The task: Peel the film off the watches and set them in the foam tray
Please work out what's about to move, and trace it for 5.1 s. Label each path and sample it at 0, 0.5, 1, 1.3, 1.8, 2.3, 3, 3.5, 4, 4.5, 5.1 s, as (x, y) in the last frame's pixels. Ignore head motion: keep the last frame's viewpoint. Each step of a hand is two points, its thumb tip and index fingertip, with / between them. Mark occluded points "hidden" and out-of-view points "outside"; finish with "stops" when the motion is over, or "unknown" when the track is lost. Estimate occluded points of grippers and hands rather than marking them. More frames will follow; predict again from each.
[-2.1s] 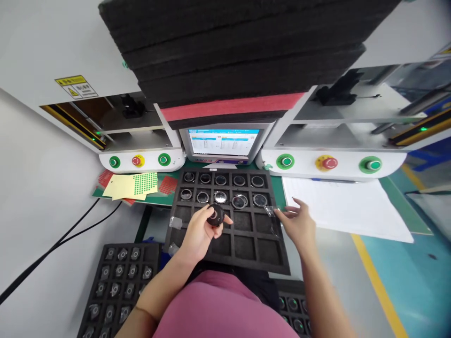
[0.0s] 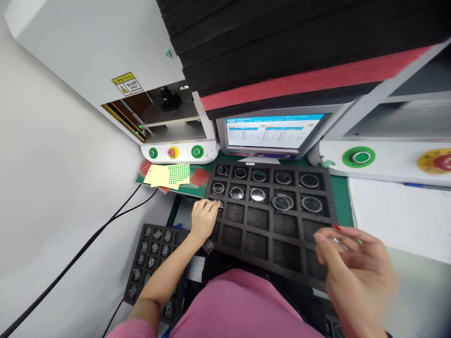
round black smartwatch: (283, 202) (283, 202) (283, 202) (283, 202) (291, 195) (338, 253) (325, 261) (311, 255) (317, 260) (272, 196) (291, 220)
left hand: (217, 208)/(221, 206) (217, 208)/(217, 206) (214, 213)/(218, 211) (235, 190)/(238, 188) (295, 189)/(287, 202) (332, 259)/(341, 249) (321, 265)/(338, 262) (304, 259)/(325, 255) (305, 262)/(332, 256) (279, 204)/(279, 202) (309, 220)/(290, 219)
right hand: (311, 234)/(337, 232) (315, 239)/(339, 235) (333, 243)/(366, 242) (367, 250)/(401, 254) (381, 244)/(396, 244) (374, 273)/(442, 281) (349, 276)/(446, 274) (335, 269)/(409, 263) (336, 275)/(429, 283) (410, 282)/outside (387, 254)/(432, 243)

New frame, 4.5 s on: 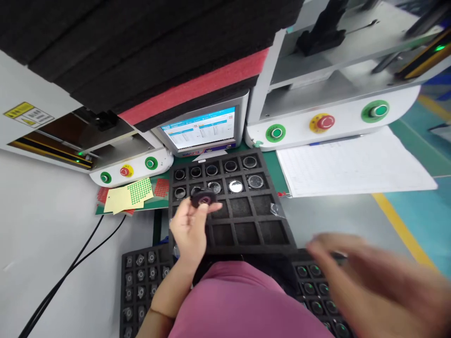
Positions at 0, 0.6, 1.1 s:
round black smartwatch: (204, 198) (227, 212) (232, 217)
clear plastic film piece: (276, 209) (276, 209) (240, 229)
left hand: (209, 204)/(211, 201) (236, 210)/(228, 211) (217, 214)/(236, 209)
right hand: (309, 231)/(337, 224) (294, 215)/(317, 195) (249, 226)/(264, 196)

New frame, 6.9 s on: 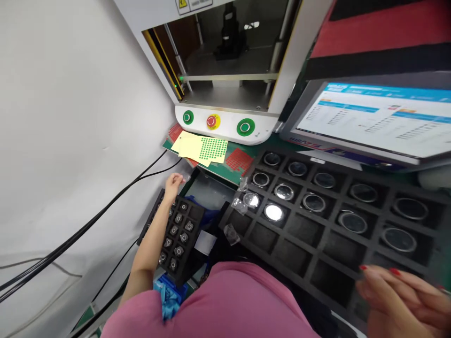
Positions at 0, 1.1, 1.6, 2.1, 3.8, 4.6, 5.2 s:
round black smartwatch: hidden (173, 213) (173, 213) (173, 213) (194, 204) hidden outside
clear plastic film piece: (183, 178) (242, 183) (266, 210) (251, 200) (247, 181) stops
left hand: (188, 175)/(188, 174) (245, 174)/(242, 178) (276, 202)/(262, 202) (249, 187)/(247, 190) (209, 200)/(203, 199) outside outside/(437, 298)
right hand: (359, 272)/(386, 276) (324, 247)/(348, 240) (277, 215)/(299, 203) (261, 198)/(281, 186) (334, 269)/(377, 275) outside outside

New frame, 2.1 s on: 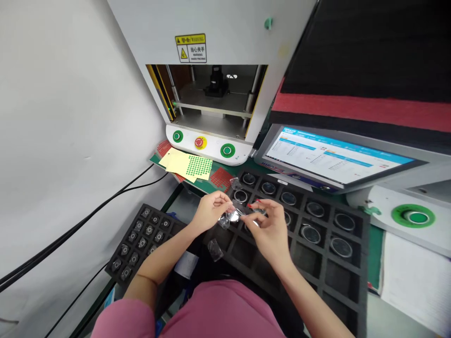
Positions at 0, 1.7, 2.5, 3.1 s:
round black smartwatch: (165, 223) (183, 218) outside (377, 308)
clear plastic film piece: (233, 214) (229, 198) stops
left hand: (232, 203)/(230, 205) (194, 215)/(189, 214) outside/(390, 306) outside/(357, 279)
right hand: (242, 212)/(257, 202) (300, 273)/(329, 276) (367, 313)/(407, 283) (384, 307)/(416, 309)

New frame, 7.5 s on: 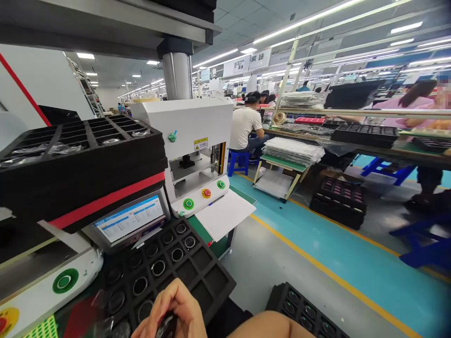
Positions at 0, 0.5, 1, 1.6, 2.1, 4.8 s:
round black smartwatch: (166, 327) outside outside outside (220, 332) (164, 289)

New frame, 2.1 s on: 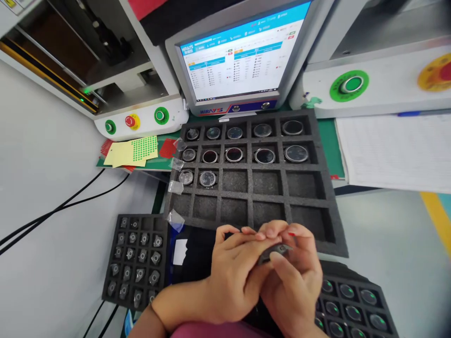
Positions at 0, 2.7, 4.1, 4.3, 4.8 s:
round black smartwatch: (275, 252) (223, 163) stops
round black smartwatch: (135, 223) (202, 244) (244, 272) stops
left hand: (275, 261)/(284, 245) (193, 255)/(215, 226) (248, 295)/(256, 249) (247, 292)/(256, 250) (243, 305)/(251, 245)
right hand: (271, 248)/(290, 237) (257, 280)/(262, 286) (255, 284)/(262, 301) (252, 278)/(260, 295) (254, 283)/(244, 267)

